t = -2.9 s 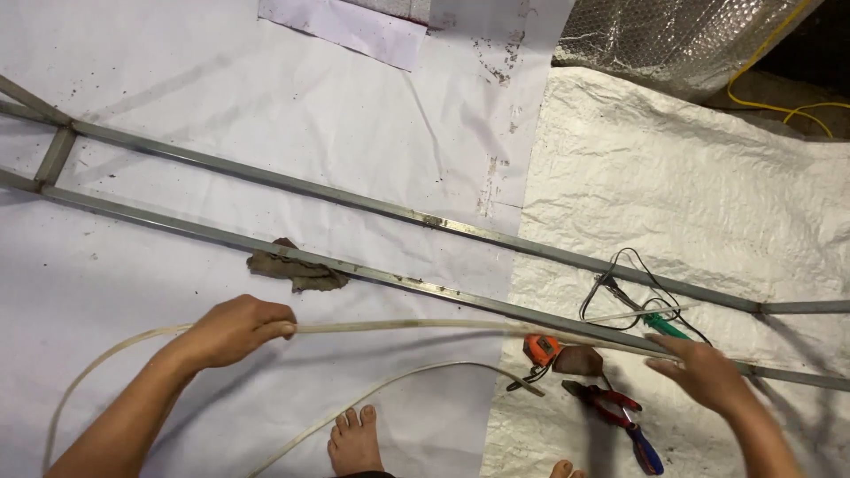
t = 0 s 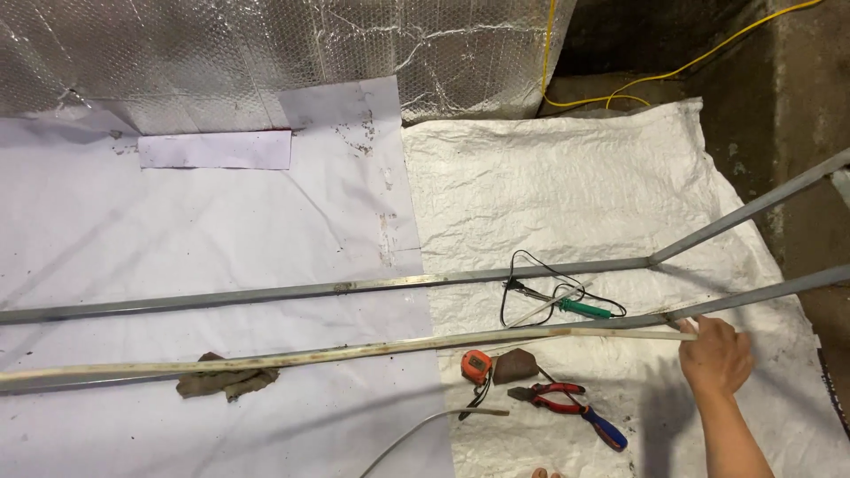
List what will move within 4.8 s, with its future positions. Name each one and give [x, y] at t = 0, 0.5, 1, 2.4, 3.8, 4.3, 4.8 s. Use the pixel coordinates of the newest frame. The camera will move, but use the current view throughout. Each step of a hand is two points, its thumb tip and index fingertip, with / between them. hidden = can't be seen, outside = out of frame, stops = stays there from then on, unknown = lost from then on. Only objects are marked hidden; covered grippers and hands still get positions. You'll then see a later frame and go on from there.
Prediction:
long white flexible strip: [319, 356] [355, 387] [486, 341] outside outside outside outside
right hand: [688, 328]/[698, 327] [807, 350]/[811, 352] outside outside unknown

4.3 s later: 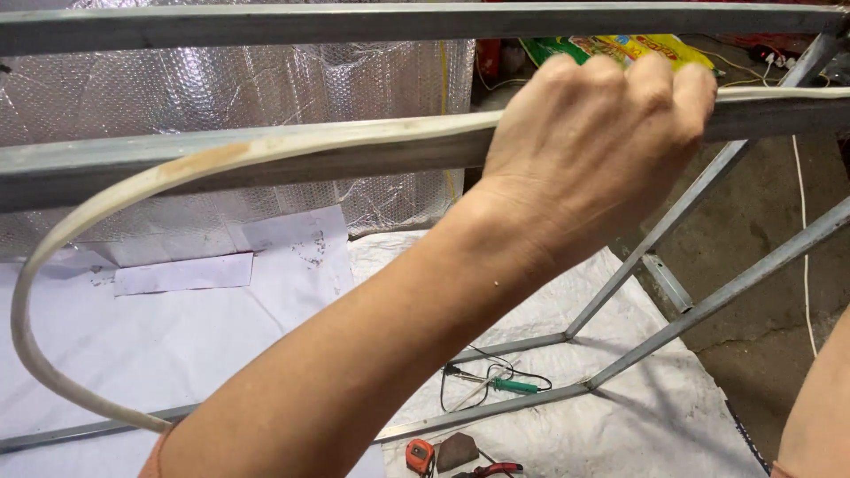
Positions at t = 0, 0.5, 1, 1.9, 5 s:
long white flexible strip: [266, 149] [260, 152] [255, 158] [277, 162] [94, 197]
left hand: [672, 90]/[648, 104] [652, 92]/[641, 108] [660, 99]/[644, 121] [656, 95]/[646, 108] [564, 83]/[566, 111]

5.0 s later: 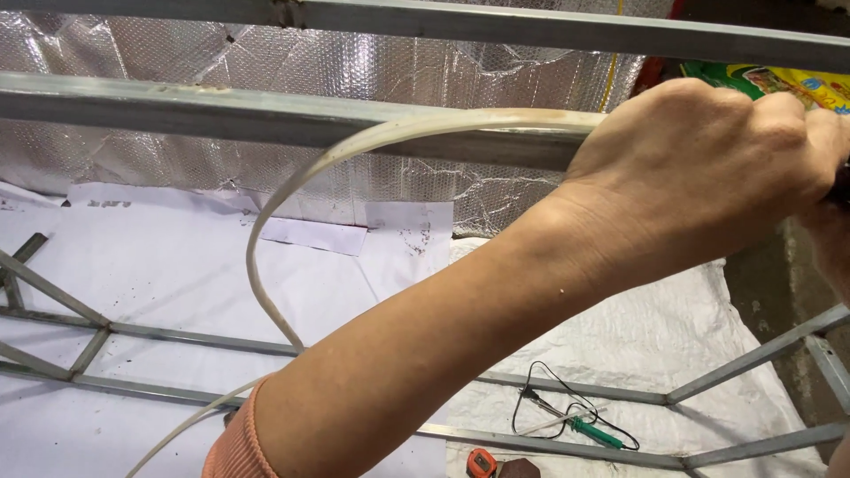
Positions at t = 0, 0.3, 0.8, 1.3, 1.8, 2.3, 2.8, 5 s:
long white flexible strip: [359, 143] [376, 147] [375, 180] [386, 183] [428, 160] [415, 78] [309, 121] hidden
left hand: [781, 124]/[774, 150] [655, 123]/[704, 91] [641, 118]/[650, 92] [660, 111]/[672, 95] [305, 220]/[297, 191] [273, 42]/[273, 58] [553, 115]/[550, 59] unknown

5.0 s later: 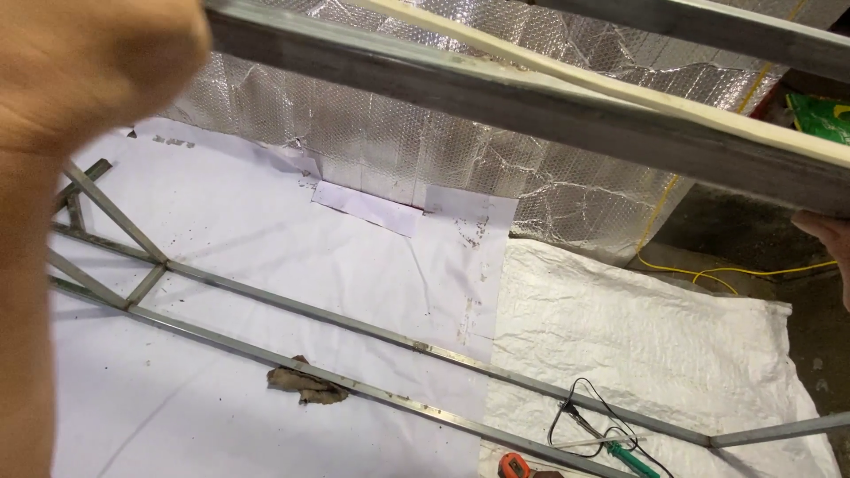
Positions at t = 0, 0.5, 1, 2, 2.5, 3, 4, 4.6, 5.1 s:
long white flexible strip: hidden [396, 107] [386, 109] [591, 42] [445, 33] [277, 18] [479, 141] [193, 75] [195, 45]

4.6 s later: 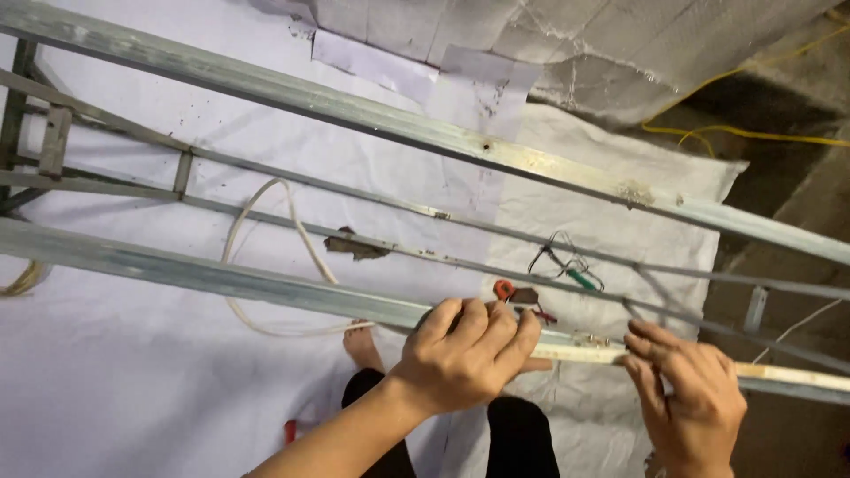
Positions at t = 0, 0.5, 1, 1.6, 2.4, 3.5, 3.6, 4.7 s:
long white flexible strip: [359, 325] [365, 324] [464, 351] [485, 366] [478, 355] [434, 347] [412, 350] [323, 321]
left hand: [551, 341]/[523, 302] [555, 319]/[530, 271] [433, 361]/[404, 313] [456, 358]/[414, 355] [452, 350]/[417, 332] [412, 352]/[390, 339] [375, 351]/[356, 342] [230, 304]/[202, 295]
right hand: [624, 359]/[632, 344] [629, 338]/[641, 316] [630, 380]/[638, 360] [648, 396]/[657, 372] [606, 376]/[621, 365] [463, 354]/[473, 339] [462, 355]/[472, 340] [418, 344]/[424, 327]

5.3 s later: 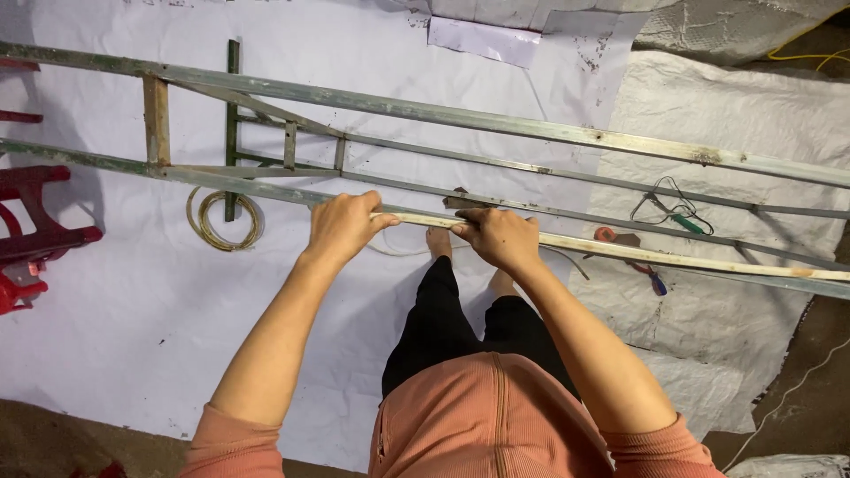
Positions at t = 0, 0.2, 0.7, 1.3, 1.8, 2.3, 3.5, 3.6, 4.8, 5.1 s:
long white flexible strip: [425, 220] [422, 222] [415, 215] [403, 207] [399, 217] [411, 228] [342, 216] [340, 217] [329, 216] [328, 215]
left hand: [391, 222]/[373, 218] [343, 230]/[328, 232] [261, 213]/[253, 221] [271, 181]/[262, 180] [285, 206]/[275, 204] [362, 232]/[363, 202] [247, 214]/[255, 221] [230, 220]/[227, 233] [139, 190]/[129, 188] [141, 190]/[131, 187]
right hand: [459, 228]/[462, 218] [458, 227]/[460, 218] [450, 225]/[457, 216] [446, 222]/[450, 212] [456, 233]/[466, 222] [455, 240]/[467, 228] [341, 217]/[358, 211] [342, 217]/[360, 211] [350, 219]/[365, 215] [347, 219]/[366, 214]

